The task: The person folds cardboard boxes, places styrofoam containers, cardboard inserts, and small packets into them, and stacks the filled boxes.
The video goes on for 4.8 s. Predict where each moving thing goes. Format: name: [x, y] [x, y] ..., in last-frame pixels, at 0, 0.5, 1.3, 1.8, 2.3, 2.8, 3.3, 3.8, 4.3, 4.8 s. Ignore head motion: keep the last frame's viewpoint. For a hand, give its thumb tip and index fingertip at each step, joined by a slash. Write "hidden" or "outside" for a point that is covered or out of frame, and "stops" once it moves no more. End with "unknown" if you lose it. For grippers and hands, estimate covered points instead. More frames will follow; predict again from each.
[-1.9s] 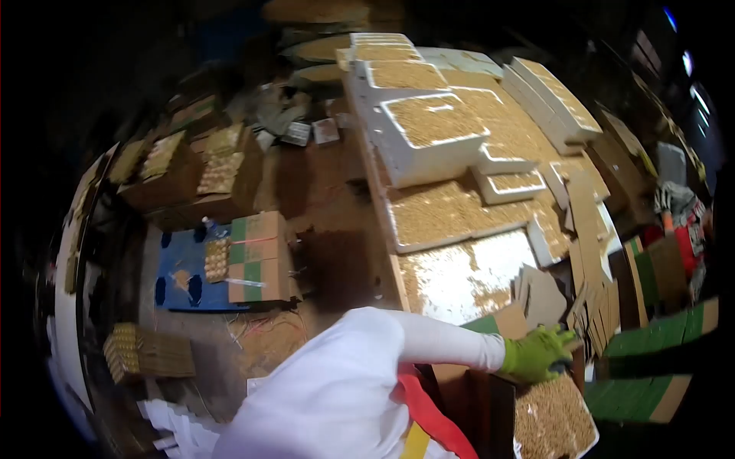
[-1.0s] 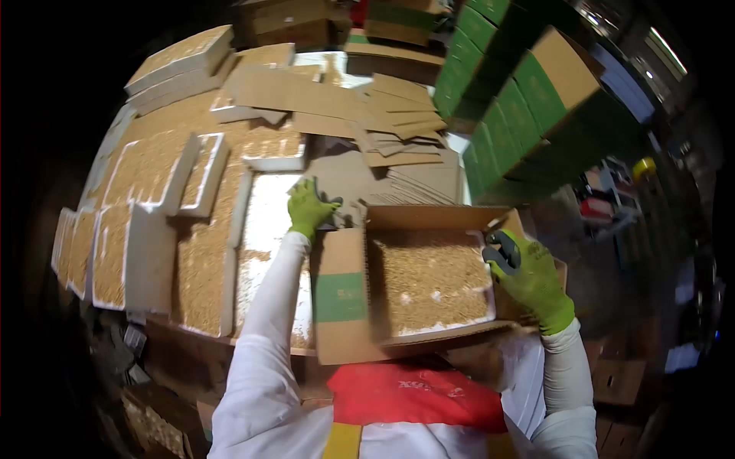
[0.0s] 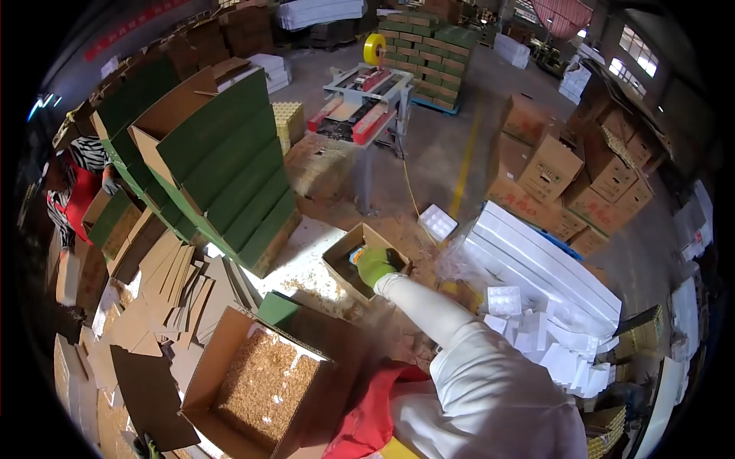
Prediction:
green and brown cardboard box: [264, 384] [264, 384] [264, 384] [271, 394] [245, 381] [84, 247] [188, 106] [193, 96] [177, 103] [177, 103]
green and brown cardboard box: [293, 316] [293, 316] [293, 316] [293, 316] [293, 316] [293, 316] [293, 316] [293, 316] [287, 392] [272, 426]
cardboard insert sheet: [152, 396] [255, 378] [268, 394] [270, 396] hidden hidden hidden hidden hidden hidden
small colorful packet: [358, 255] [279, 315] hidden hidden hidden hidden hidden hidden hidden hidden
left hand: [140, 436]/[130, 433] [276, 458]/[274, 449] [269, 445]/[258, 410] [230, 450]/[205, 438] [239, 417]/[216, 410] [100, 309]/[105, 289] [138, 138]/[154, 137] [149, 139]/[163, 168] outside outside
right hand: [358, 262]/[362, 259] [291, 310]/[286, 284] [278, 374]/[257, 364] [303, 373]/[276, 356] [267, 378]/[264, 330] [253, 91]/[248, 80] [260, 112]/[258, 95] [267, 108]/[267, 92] [314, 316]/[308, 303] [286, 373]/[282, 362]

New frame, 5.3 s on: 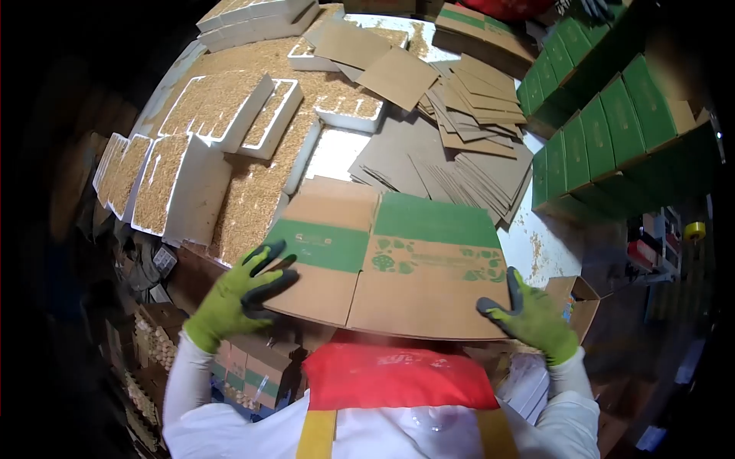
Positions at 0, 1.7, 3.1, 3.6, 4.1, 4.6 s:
green and brown cardboard box: [385, 262] [347, 252] [333, 280] [293, 264] [329, 274] [299, 254]
styrofoam tray with husks: [161, 184] [161, 184] [161, 184] [161, 192] [154, 194] [370, 253]
left hand: [276, 313]/[286, 259] [331, 225]/[356, 197] [285, 264]/[273, 245] [274, 270]/[270, 255] [286, 268]/[289, 257] [263, 261]/[256, 216]
right hand: [483, 310]/[509, 269] [393, 242]/[383, 201] [483, 227]/[488, 200] [171, 158]/[186, 143] [167, 172]/[192, 150] [446, 323]/[467, 278]

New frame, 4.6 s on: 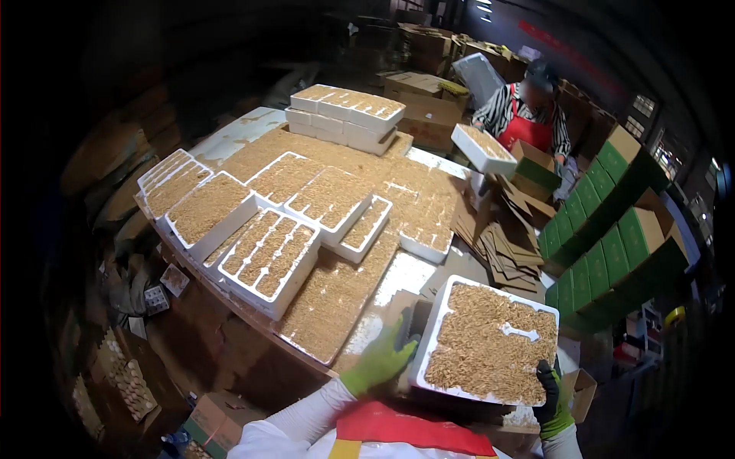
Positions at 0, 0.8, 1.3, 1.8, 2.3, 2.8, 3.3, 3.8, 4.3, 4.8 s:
green and brown cardboard box: [423, 344] [455, 361] [462, 361] stops
styrofoam tray with husks: [488, 342] [448, 363] [453, 368] stops
cardboard insert sheet: hidden hidden [517, 235] [527, 251] [475, 262] [494, 279] [538, 308] [470, 354] [477, 356] [515, 342]
small colorful packet: hidden hidden hidden [551, 385] [531, 395] [564, 363] [457, 353] stops
small carton of packets: [578, 394] [578, 394] [576, 392] [545, 388] [538, 392] stops
left hand: [416, 343]/[406, 309] [415, 338]/[410, 310] [507, 290]/[516, 277] [509, 258]/[512, 251] [428, 256]/[427, 249] [441, 279]/[445, 271] [474, 312]/[479, 305] [424, 347]/[435, 326] [429, 385]/[441, 353] [456, 356]/[475, 336]
right hand: [535, 377]/[541, 352] [484, 372]/[493, 366] [560, 398]/[573, 393] [555, 392]/[559, 389] [537, 394]/[537, 398] [560, 376]/[569, 369] [547, 331]/[554, 318] [475, 387]/[477, 386] [484, 396]/[487, 384] [541, 344]/[547, 330]

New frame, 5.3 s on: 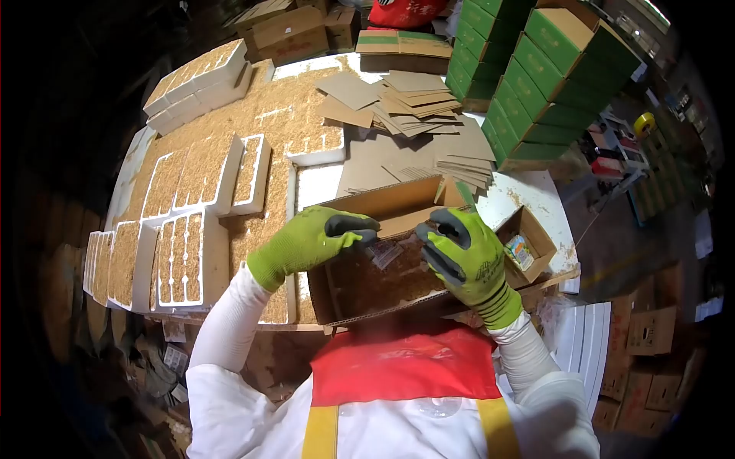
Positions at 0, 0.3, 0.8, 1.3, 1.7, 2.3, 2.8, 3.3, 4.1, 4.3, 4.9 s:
cardboard insert sheet: [402, 224] [391, 232] [420, 156] [416, 123] [340, 145] [315, 220] [394, 259] [400, 266] [392, 257] stops
cardboard insert sheet: hidden hidden hidden hidden [456, 110] [531, 135] [626, 281] [541, 171] [419, 149] stops
left hand: [365, 247]/[367, 221] [344, 241]/[359, 215] [358, 189]/[350, 136] [388, 159]/[373, 124] [317, 184]/[301, 148] [273, 183]/[264, 147] [353, 300]/[357, 284] [338, 329]/[380, 296] [313, 280]/[305, 252] [360, 288]/[355, 257] [337, 266]/[352, 255]
right hand: [433, 250]/[428, 231] [439, 240]/[441, 228] [488, 142]/[486, 132] [416, 201]/[452, 111] [486, 151]/[490, 122] [593, 198]/[589, 168] [632, 296]/[627, 299] [569, 189]/[560, 185] [471, 237]/[469, 216] [428, 269]/[427, 249] [466, 249]/[474, 221]

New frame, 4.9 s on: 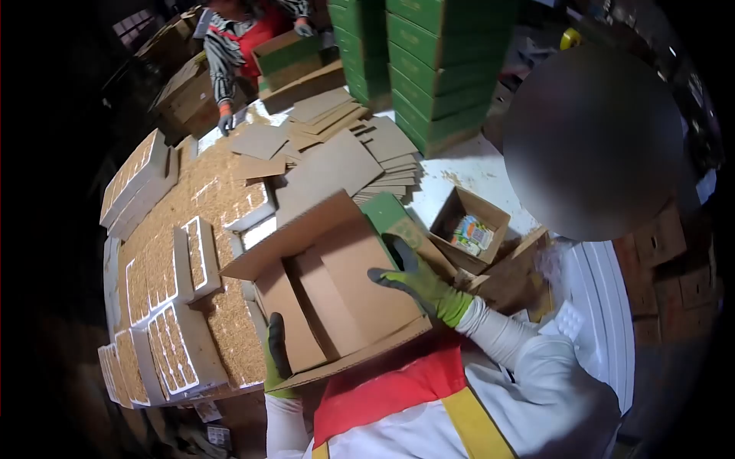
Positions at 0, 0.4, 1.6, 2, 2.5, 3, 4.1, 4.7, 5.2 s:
green and brown cardboard box: [333, 293] [465, 145] outside outside outside outside outside stops
green and brown cardboard box: [402, 229] [402, 229] [402, 229] [402, 229] [402, 229] [402, 229] [336, 288] [283, 291] [257, 298]
left hand: [274, 323]/[288, 308] [440, 151]/[444, 155] outside outside outside outside [297, 351]/[268, 341] [244, 349]/[235, 317] [267, 272]/[241, 236]
right hand: [376, 273]/[384, 236] [482, 223]/[484, 218] [545, 8]/outside outside outside [518, 1]/outside [406, 271]/[419, 233] [364, 240]/[360, 210] [278, 193]/[279, 187]

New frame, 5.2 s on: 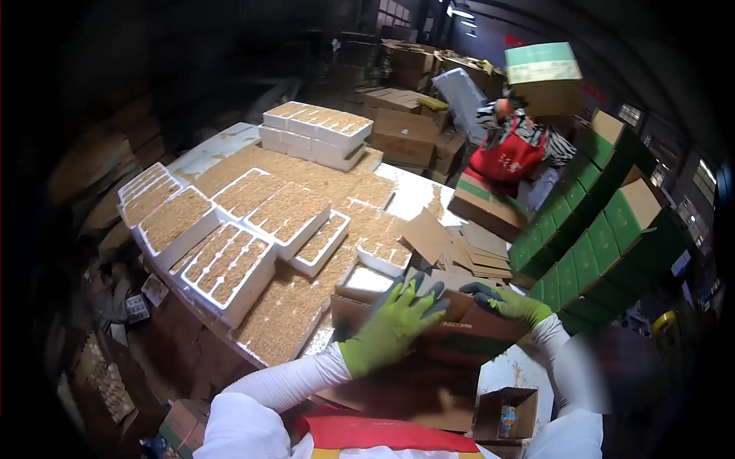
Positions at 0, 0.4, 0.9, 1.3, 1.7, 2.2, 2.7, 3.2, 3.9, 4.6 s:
green and brown cardboard box: [419, 350] [418, 361] [423, 360] [431, 344] [417, 362] [406, 361] [371, 342] [392, 345] [357, 327] [398, 354]
styrofoam tray with husks: [287, 215] [287, 215] [287, 215] [287, 215] [287, 215] [287, 215] [288, 217] [319, 228] [425, 352] [387, 358]
left hand: [424, 336]/[443, 305] [430, 412]/[458, 375] [403, 360]/[415, 337] [407, 346]/[417, 313] [401, 351]/[371, 311] [356, 360]/[345, 336] [365, 332]/[345, 308] [359, 326]/[344, 304] [350, 331]/[353, 303] [360, 296]/[355, 277]
right hand: [475, 302]/[468, 294] [419, 297]/[427, 287] [481, 400]/[485, 343] [480, 294]/[481, 269] [509, 330]/[492, 324] [458, 376]/[459, 365] [312, 195]/[326, 186] [348, 253]/[344, 225] [475, 349]/[477, 340] [425, 366]/[445, 368]

